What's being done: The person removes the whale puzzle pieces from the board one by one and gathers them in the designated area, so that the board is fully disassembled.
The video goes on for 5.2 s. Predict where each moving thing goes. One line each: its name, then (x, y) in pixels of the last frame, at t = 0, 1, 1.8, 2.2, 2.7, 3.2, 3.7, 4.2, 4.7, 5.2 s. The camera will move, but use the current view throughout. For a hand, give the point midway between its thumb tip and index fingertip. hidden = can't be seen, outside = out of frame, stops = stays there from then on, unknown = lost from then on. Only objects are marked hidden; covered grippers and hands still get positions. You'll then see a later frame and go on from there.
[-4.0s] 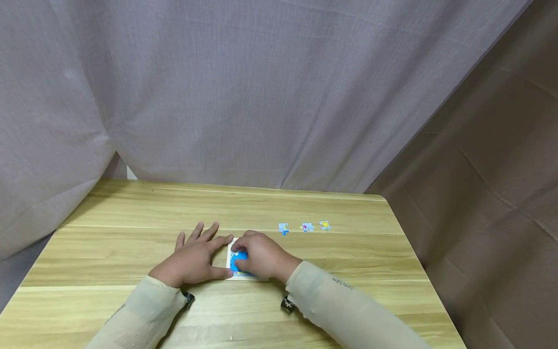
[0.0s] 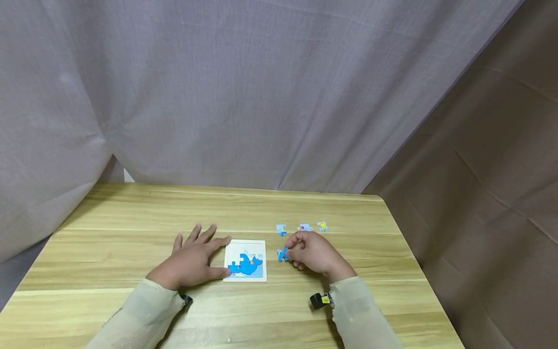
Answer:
right hand: (295, 251) (293, 252) (294, 251) (289, 247) (275, 251) (263, 253) (252, 256) stops

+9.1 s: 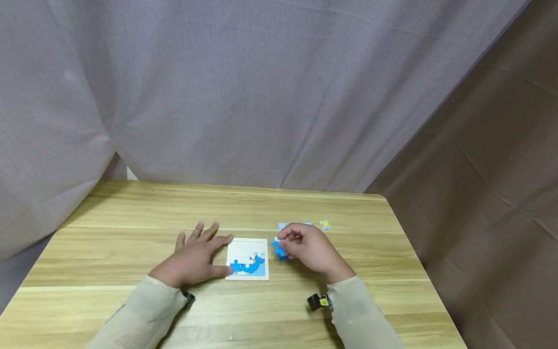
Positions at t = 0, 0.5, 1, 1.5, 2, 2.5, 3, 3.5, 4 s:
blue puzzle piece with white tab: (278, 247) (297, 243) (309, 246) (314, 253) stops
right hand: (288, 242) (307, 236) (320, 240) (324, 247) (322, 248) (321, 248) (322, 247) (321, 243) (297, 246)

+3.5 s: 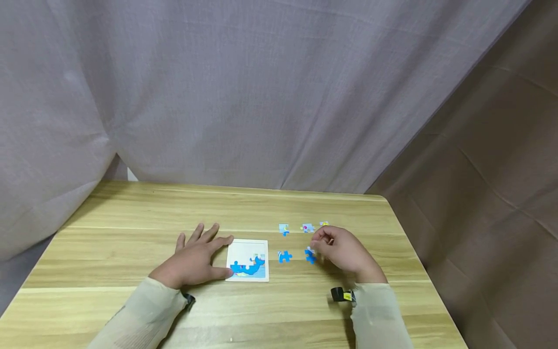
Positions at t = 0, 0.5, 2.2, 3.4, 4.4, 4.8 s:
right hand: (321, 244) (297, 247) (265, 262) (266, 263) (269, 267) (266, 262)

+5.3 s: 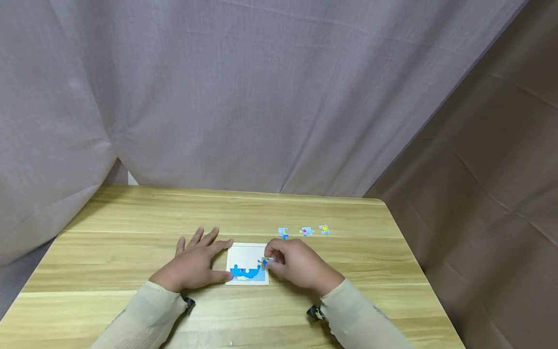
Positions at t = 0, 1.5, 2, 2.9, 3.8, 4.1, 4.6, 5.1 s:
whale tail puzzle piece: (265, 263) (313, 245) (326, 246) (329, 253) stops
right hand: (276, 261) (326, 240) (339, 239) (342, 247) (342, 249) (342, 249) (342, 249) (336, 244)

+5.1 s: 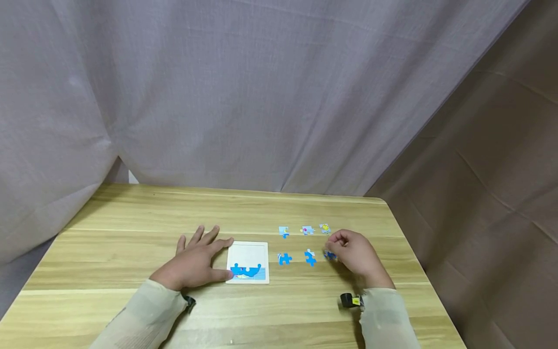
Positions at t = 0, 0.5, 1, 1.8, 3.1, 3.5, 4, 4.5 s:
right hand: (336, 243) (310, 245) (284, 253) (257, 266) (251, 272) stops

